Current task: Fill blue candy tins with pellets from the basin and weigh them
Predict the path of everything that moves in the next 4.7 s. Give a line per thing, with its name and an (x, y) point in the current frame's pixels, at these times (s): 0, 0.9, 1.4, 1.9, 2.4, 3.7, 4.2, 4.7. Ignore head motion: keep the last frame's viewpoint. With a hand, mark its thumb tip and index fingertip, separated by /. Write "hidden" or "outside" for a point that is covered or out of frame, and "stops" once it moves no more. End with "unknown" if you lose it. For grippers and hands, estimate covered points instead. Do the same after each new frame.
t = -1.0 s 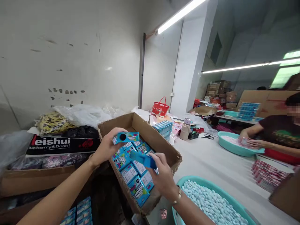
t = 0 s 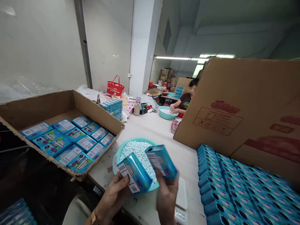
blue candy tin: (135, 173) (129, 160) (113, 156) (138, 157) (140, 151) (137, 146) stops
blue candy tin: (162, 162) (130, 174) (110, 172) (137, 161) (140, 157) (137, 151) stops
left hand: (130, 173)/(133, 167) (133, 162)/(134, 161) (118, 170)/(109, 156) (131, 163)/(137, 155) (139, 162)/(140, 148) (137, 156)/(135, 143) stops
right hand: (158, 171)/(165, 162) (139, 185)/(134, 164) (127, 147)/(131, 146) (144, 151)/(143, 153) (147, 143)/(146, 144) (143, 139)/(142, 139) (141, 139)/(140, 139) (141, 138)/(139, 138)

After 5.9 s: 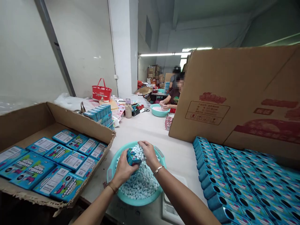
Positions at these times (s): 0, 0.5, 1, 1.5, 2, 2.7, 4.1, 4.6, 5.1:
blue candy tin: (133, 154) (135, 152) (138, 155) (136, 154) (136, 159) (133, 163) (181, 177) (181, 180) (181, 180)
blue candy tin: (134, 161) (135, 159) (138, 162) (136, 162) (137, 168) (132, 173) (182, 190) (133, 220) hidden
left hand: (136, 163)/(130, 149) (137, 164)/(134, 150) (138, 166)/(135, 150) (140, 167)/(136, 153) (142, 174)/(136, 154) (137, 180)/(131, 157) (186, 197)/(179, 178) (139, 222)/(132, 212) unknown
right hand: (139, 142)/(138, 144) (137, 143)/(136, 144) (143, 141)/(139, 144) (141, 142)/(136, 146) (143, 155)/(138, 149) (142, 158)/(140, 147) (201, 183)/(191, 173) (151, 185)/(151, 169) (134, 171)/(133, 170)

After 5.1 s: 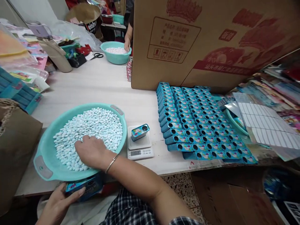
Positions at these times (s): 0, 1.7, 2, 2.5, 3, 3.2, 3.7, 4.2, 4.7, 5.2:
handful of pale blue pellets: hidden (91, 133) (109, 126) (153, 119) (151, 118) (158, 117) (174, 130) (171, 129) (153, 121) (152, 120)
right hand: (79, 149)/(79, 147) (99, 122)/(92, 122) (110, 115)/(108, 118) (158, 107)/(154, 111) (154, 110)/(151, 114) (160, 108)/(158, 114) (175, 123)/(176, 127) (173, 123)/(172, 126) (160, 112)/(156, 116) (157, 114)/(154, 114)

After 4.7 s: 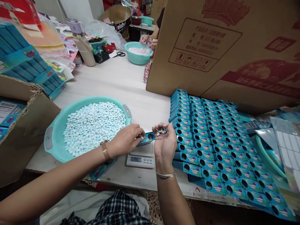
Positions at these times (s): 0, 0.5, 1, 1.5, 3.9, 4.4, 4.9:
blue candy tin: (146, 138) (147, 137) (143, 140) (143, 140) (148, 136) (160, 96) (168, 95)
left hand: (143, 137)/(144, 137) (147, 133)/(150, 132) (121, 133)/(122, 129) (126, 142)/(130, 137) (150, 141)/(151, 131) (166, 89)/(162, 90) (162, 77)/(160, 84)
right hand: (171, 123)/(165, 127) (168, 125)/(163, 124) (173, 126)/(169, 127) (169, 125)/(164, 127) (170, 148)/(164, 143) unknown

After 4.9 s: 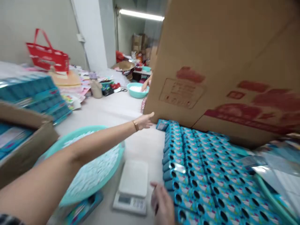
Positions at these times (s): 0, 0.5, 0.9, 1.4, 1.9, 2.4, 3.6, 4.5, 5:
blue candy tin: (85, 208) (85, 208) outside (134, 179) (134, 178) (134, 178) (140, 176) stops
handful of pale blue pellets: hidden hidden hidden (99, 149) (96, 144) (147, 148) (155, 164) (169, 186) (168, 186)
left hand: (154, 113)/(154, 118) outside/(66, 218) outside/(87, 219) (132, 184)/(138, 168) (96, 203)/(99, 186) (128, 188)/(129, 166) (144, 184)/(143, 169) (133, 174)/(140, 169) (143, 173)/(146, 174)
right hand: (161, 186)/(153, 186) (77, 177)/(84, 160) (83, 157)/(85, 159) (93, 140)/(93, 143) (90, 133)/(89, 138) (145, 133)/(143, 135) (159, 153)/(158, 153) (170, 176)/(169, 177) (170, 175)/(168, 175)

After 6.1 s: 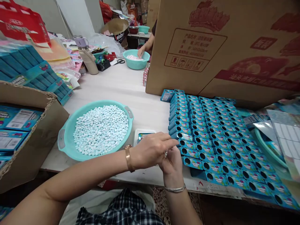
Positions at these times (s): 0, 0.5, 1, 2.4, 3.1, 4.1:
handful of pale blue pellets: (166, 153) (178, 148) (178, 148) (173, 150) (171, 151) (173, 155)
left hand: (166, 145)/(176, 142) (143, 137)/(141, 136) (143, 137)/(140, 138) (151, 136)/(149, 137) (157, 134)/(158, 134) (158, 141)/(156, 128)
right hand: (166, 137)/(167, 141) (179, 140)/(179, 140) (178, 140)/(178, 140) (174, 142)/(173, 143) (170, 143)/(170, 144) (173, 146)/(173, 147)

